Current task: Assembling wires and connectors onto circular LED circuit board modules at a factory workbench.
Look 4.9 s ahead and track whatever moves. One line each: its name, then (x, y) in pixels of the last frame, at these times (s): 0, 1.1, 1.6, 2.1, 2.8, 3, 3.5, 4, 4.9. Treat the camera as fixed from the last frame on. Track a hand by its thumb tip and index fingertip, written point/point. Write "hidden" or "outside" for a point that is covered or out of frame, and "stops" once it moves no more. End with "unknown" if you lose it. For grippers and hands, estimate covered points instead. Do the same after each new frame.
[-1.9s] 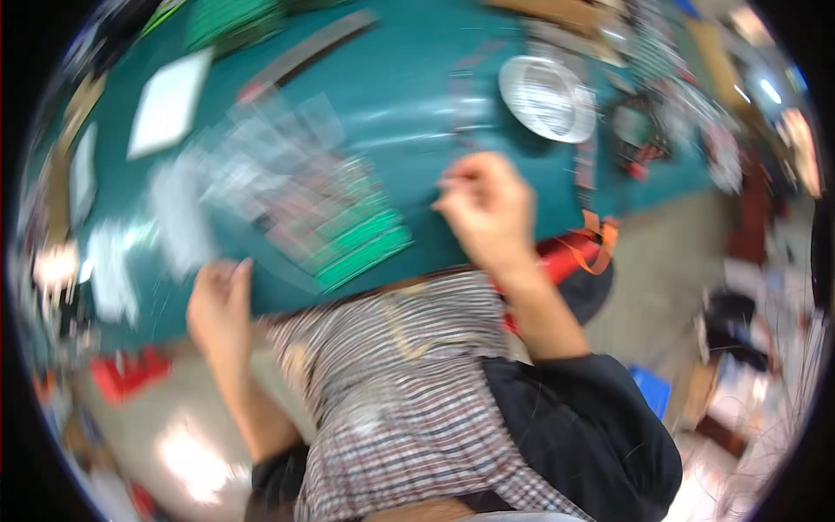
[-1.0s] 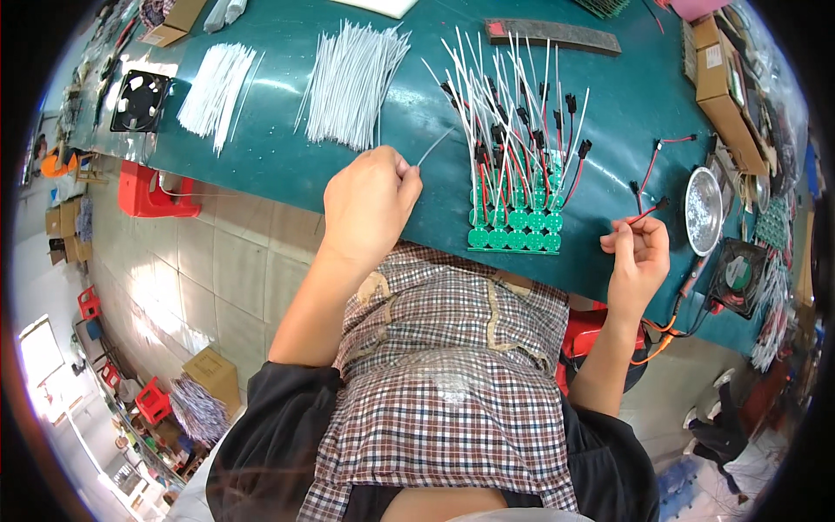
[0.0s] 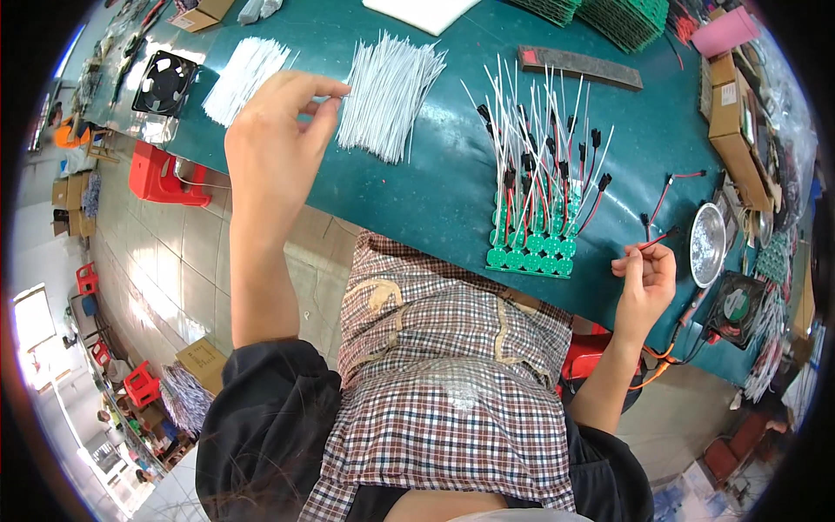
red and black wire with connector: (656, 240) (661, 244) (652, 237) (628, 274) (585, 266) (583, 267) (583, 269) (576, 270) hidden
pair of thin white wires: hidden (311, 88) (317, 90) (351, 154) (416, 231) (451, 267) (465, 266) (466, 266) (479, 272)
left hand: (332, 103)/(341, 91) (303, 101)/(286, 106) (321, 99)/(309, 108) (383, 160)/(383, 147) (475, 238)/(479, 230) (496, 251)/(504, 244) (508, 257)/(512, 247) (507, 256)/(510, 246) (512, 251)/(516, 245)
right hand: (634, 248)/(638, 248) (641, 252)/(643, 252) (623, 248)/(630, 245) (600, 262)/(606, 263) (552, 254)/(561, 258) (552, 255)/(560, 257) (552, 256)/(561, 258) (548, 257)/(558, 260) (538, 245)/(549, 244)

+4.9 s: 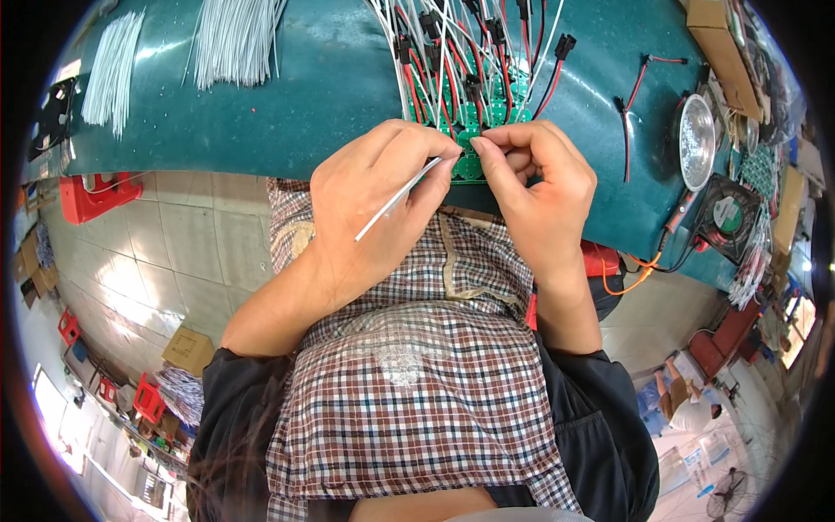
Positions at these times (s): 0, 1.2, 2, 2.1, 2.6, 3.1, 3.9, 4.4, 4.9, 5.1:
red and black wire with connector: (626, 138) (626, 138) (626, 138) (626, 138) (642, 129) (649, 124) (616, 176) (563, 191) (556, 188) (563, 197)
left hand: (443, 159)/(446, 150) (435, 165)/(445, 154) (437, 160)/(442, 152) (453, 165)/(448, 156) (453, 143)/(440, 140) (435, 144)/(425, 142) (129, 79)/(119, 88) (207, 36)/(199, 46) (199, 40)/(196, 51) (193, 44)/(190, 40)
right hand: (480, 145)/(495, 142) (551, 145)/(557, 142) unknown

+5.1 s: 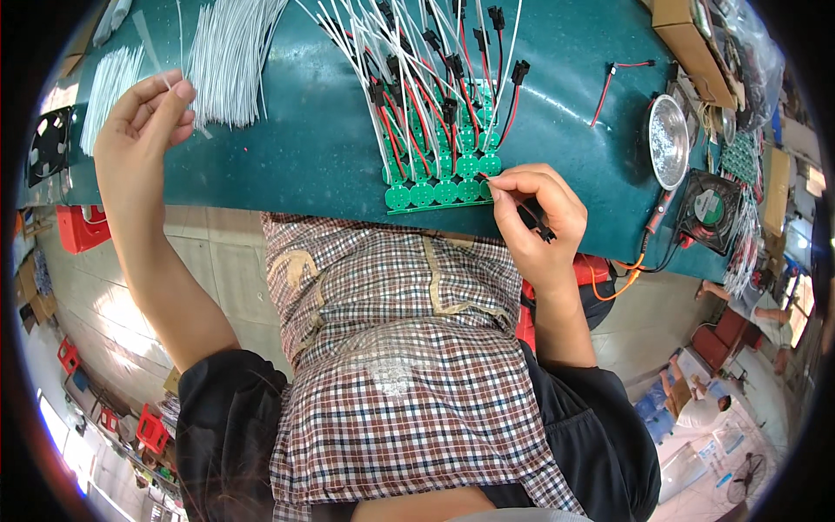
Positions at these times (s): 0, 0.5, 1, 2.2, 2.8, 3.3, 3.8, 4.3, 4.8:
red and black wire with connector: (528, 213) (518, 217) (506, 154) (482, 124) stops
red and black wire with connector: (604, 93) (604, 93) (604, 93) (604, 93) (581, 77) (599, 128) (551, 196) (544, 197) (535, 162)
pair of thin white wires: (174, 76) (269, 172) (368, 228) (424, 215) (426, 195) hidden hidden hidden hidden
left hand: (182, 90)/(178, 85) (314, 172)/(310, 159) (418, 199)/(425, 183) (441, 194)/(445, 186) (454, 185)/(442, 185) (448, 174)/(443, 174) (440, 184)/(426, 183) (112, 127)/(101, 133) (114, 132)/(106, 142)
right hand: (495, 190)/(498, 181) (493, 192)/(495, 183) (477, 177)/(485, 168) (555, 144)/(555, 133) (585, 108)/(597, 113) (589, 142)/(587, 137) (514, 191)/(518, 180) (513, 188)/(517, 181) (513, 171)/(514, 163)

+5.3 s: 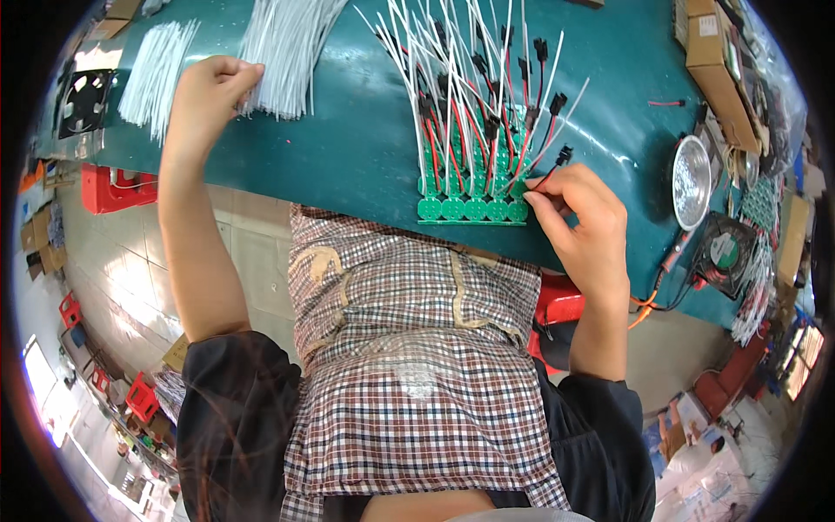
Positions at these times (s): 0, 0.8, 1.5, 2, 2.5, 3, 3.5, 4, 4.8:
red and black wire with connector: (551, 171) hidden hidden (535, 130) stops
red and black wire with connector: (668, 103) (655, 87) (645, 75) (640, 168) (642, 181) (643, 184) (642, 184) (628, 184) (572, 244)
pair of thin white wires: hidden (242, 105) (378, 240) (445, 250) (447, 237) (458, 238) (478, 219) hidden hidden
left hand: (255, 69)/(246, 81) (294, 126)/(293, 120) (440, 217)/(446, 210) (483, 212)/(491, 207) (486, 201)/(491, 196) (485, 203)/(491, 200) (500, 205)/(493, 199) (495, 192)/(489, 190) (427, 181)/(420, 172)
right hand: (532, 196)/(538, 190) (652, 100)/(652, 105) (641, 90)/(649, 88) (619, 164)/(614, 156) (606, 171)/(605, 162) (605, 167)/(604, 162) (609, 169)/(605, 158) (591, 180)/(594, 156) (532, 225)/(543, 224)

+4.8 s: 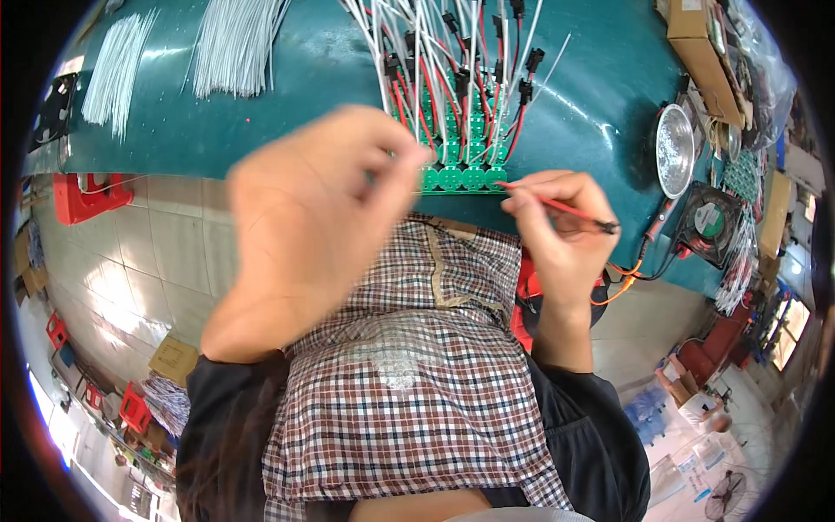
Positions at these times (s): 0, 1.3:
red and black wire with connector: (564, 207) (478, 200)
left hand: (404, 145)/(396, 136) (214, 46)/(206, 57)
right hand: (516, 193)/(528, 191) (439, 196)/(450, 192)

